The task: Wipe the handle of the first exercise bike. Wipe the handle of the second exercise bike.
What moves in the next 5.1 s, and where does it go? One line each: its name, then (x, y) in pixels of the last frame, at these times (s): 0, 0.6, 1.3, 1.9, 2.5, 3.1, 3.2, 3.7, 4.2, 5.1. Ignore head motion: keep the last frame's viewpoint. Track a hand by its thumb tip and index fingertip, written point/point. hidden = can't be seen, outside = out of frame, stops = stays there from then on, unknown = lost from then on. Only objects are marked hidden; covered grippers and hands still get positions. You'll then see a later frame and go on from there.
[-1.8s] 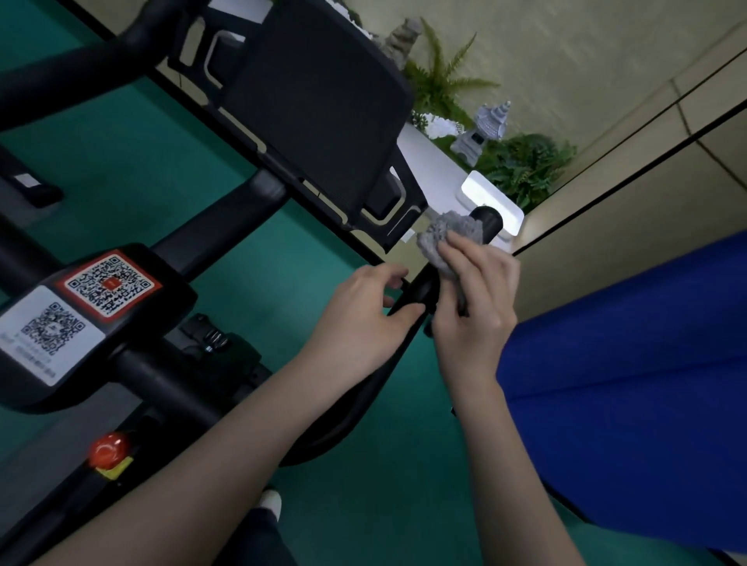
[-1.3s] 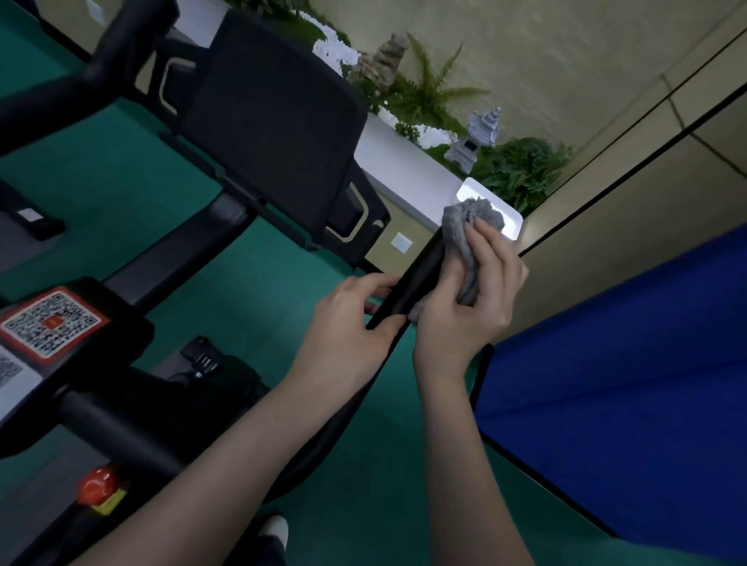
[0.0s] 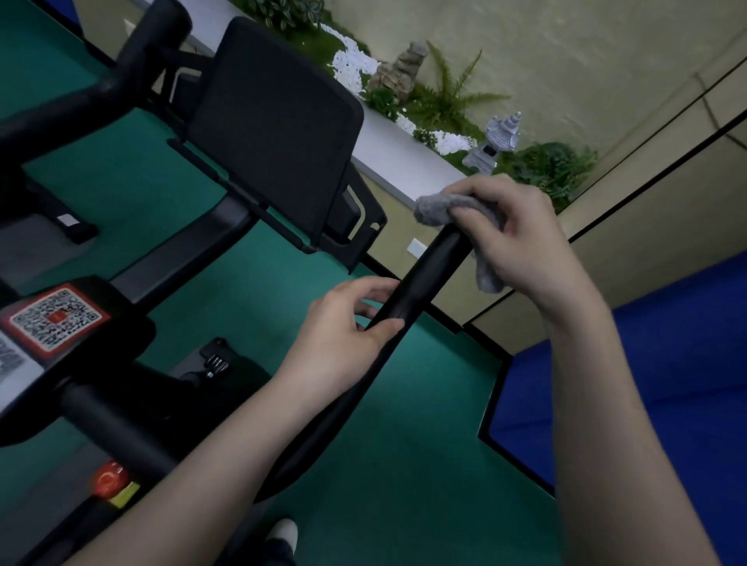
grey cleaning cloth: (458, 215) (375, 293) (403, 253) (471, 268) (413, 341) (373, 412) (376, 426) (445, 490) outside outside
left hand: (401, 318)/(408, 283) (389, 343)/(377, 311) (398, 331)/(382, 304) (395, 333)/(391, 306) (395, 342)/(391, 299) (359, 363)/(366, 333) (352, 366)/(357, 330) (368, 397)/(376, 345) outside/(533, 536) outside/(509, 540)
right hand: (455, 208)/(435, 206) (383, 279)/(366, 289) (410, 240)/(400, 252) (467, 233)/(456, 220) (423, 301)/(414, 285) (386, 368)/(373, 354) (385, 388)/(371, 375) (459, 484)/(454, 453) outside outside

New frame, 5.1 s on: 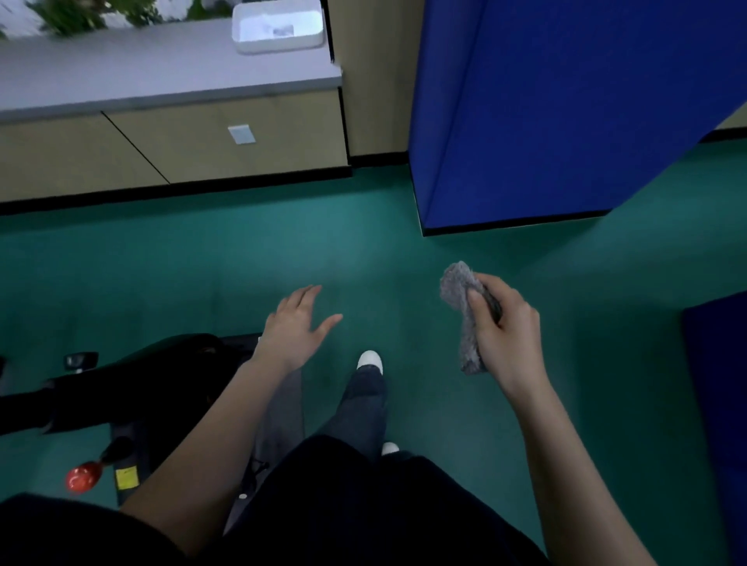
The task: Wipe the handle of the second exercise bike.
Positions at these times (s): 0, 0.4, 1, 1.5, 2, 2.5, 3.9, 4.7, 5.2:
grey cleaning cloth: (465, 306) (405, 197) (326, 113) (320, 40) (224, 16) (82, 3) outside outside outside
left hand: (337, 315)/(315, 285) (316, 246)/(297, 236) (253, 215)/(236, 216) (265, 140)/(248, 152) (170, 89)/(153, 100) (40, 68)/(22, 83) outside outside outside
right hand: (473, 292)/(463, 278) (406, 180)/(399, 173) (321, 99)/(315, 100) (312, 28)/(306, 33) (215, 7)/(208, 10) outside outside outside outside

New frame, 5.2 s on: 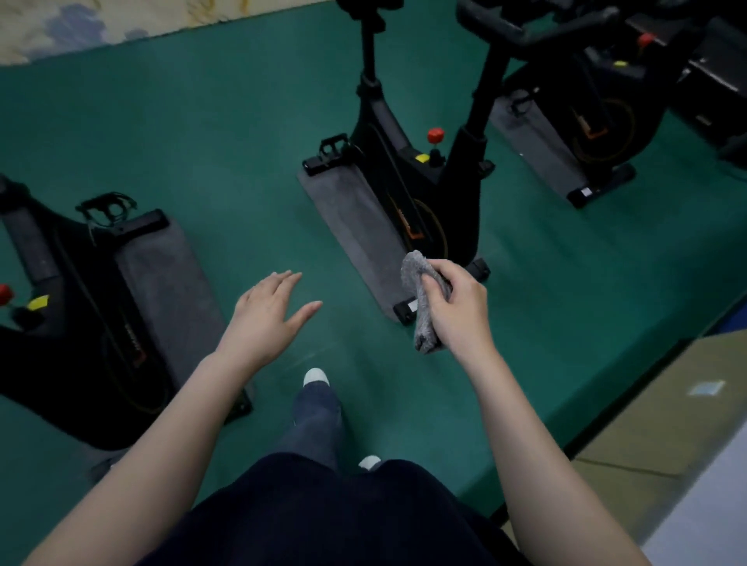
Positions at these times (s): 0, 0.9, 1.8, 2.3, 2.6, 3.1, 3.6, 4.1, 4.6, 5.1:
grey cleaning cloth: (421, 294) (255, 115) (138, 50) (11, 53) outside outside outside outside outside outside
left hand: (317, 301)/(297, 269) (175, 176)/(148, 173) (97, 114)/(76, 130) outside outside outside outside outside outside outside
right hand: (426, 278)/(419, 267) (250, 100)/(241, 98) (124, 39)/(114, 42) outside outside outside outside outside outside outside

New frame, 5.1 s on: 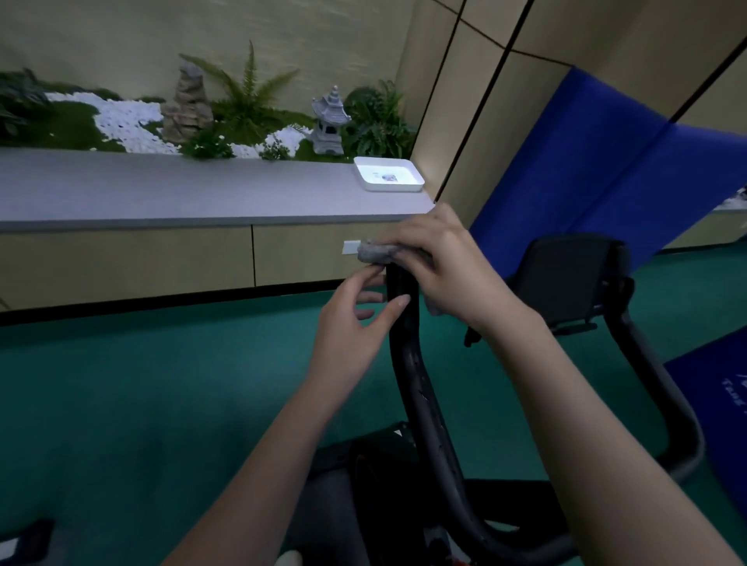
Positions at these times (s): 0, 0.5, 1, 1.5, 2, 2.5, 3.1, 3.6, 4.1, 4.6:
grey cleaning cloth: (385, 253) (388, 250) (414, 313) (415, 331) (405, 264) (394, 299) (375, 331) (369, 304) (372, 339) (382, 324)
left hand: (405, 297)/(390, 264) (402, 303)/(389, 265) (399, 312)/(386, 266) (395, 313)/(384, 266) (403, 329)/(387, 291) (411, 348)/(394, 327) (415, 346)/(396, 328) (415, 349)/(397, 330) (413, 356)/(396, 337) (414, 368)/(398, 342)
right hand: (395, 245)/(375, 243) (389, 237)/(375, 242) (428, 269)/(416, 279) (420, 306)/(425, 284) (414, 279)/(403, 262) (405, 312)/(392, 308) (388, 331)/(375, 335) (383, 303)/(369, 307) (385, 330)/(376, 337) (410, 338)/(390, 326)

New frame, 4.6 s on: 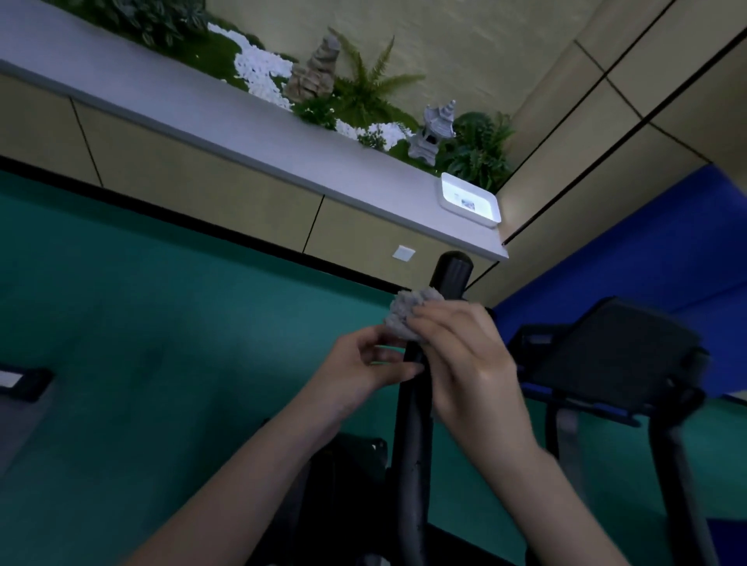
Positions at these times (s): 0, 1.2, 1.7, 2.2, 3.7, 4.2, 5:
grey cleaning cloth: (411, 313) (466, 261) (453, 316) (434, 350) (428, 392) (436, 459) (425, 426)
left hand: (424, 372)/(418, 339) (415, 365)/(422, 335) (416, 366)/(421, 336) (407, 366)/(415, 337) (444, 331)/(445, 329) (448, 358)/(433, 356) (446, 360)/(431, 360)
right hand: (432, 339)/(418, 317) (481, 252)/(466, 240) (465, 280)/(444, 267) (451, 315)/(433, 293) (425, 407)/(415, 377) (444, 437)/(437, 409) (419, 449)/(411, 422)

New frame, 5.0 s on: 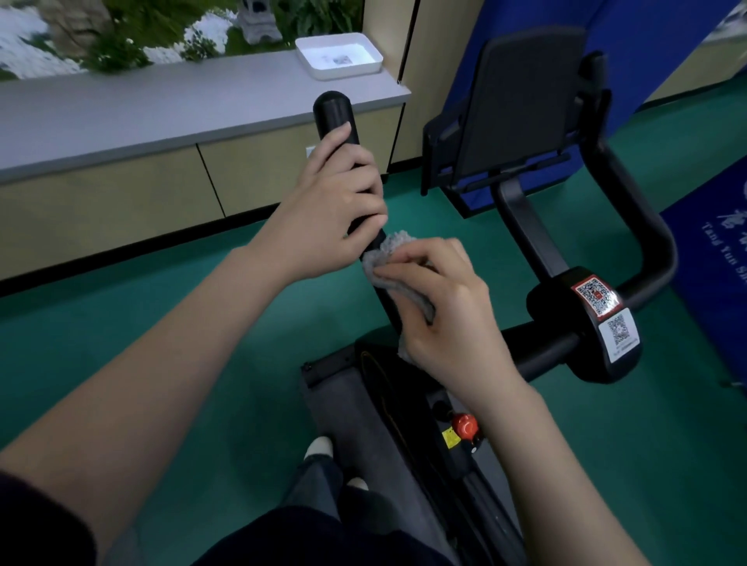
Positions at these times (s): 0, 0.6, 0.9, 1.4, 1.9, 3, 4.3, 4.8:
grey cleaning cloth: (394, 268) (439, 338) (441, 321) (439, 326) (443, 321) (495, 379) (458, 398) (382, 346)
left hand: (382, 205)/(373, 217) (399, 232)/(393, 234) (403, 243)/(393, 249) (407, 236)/(389, 255) (401, 233)/(385, 255) (403, 232)/(384, 255) (409, 239)/(401, 249) (391, 244)/(403, 254)
right hand: (402, 289)/(382, 273) (443, 353)/(425, 343) (437, 292)/(417, 283) (435, 295)/(416, 298) (416, 284)/(404, 292) (484, 396)/(495, 373) (464, 401)/(483, 400) (386, 347)/(401, 354)

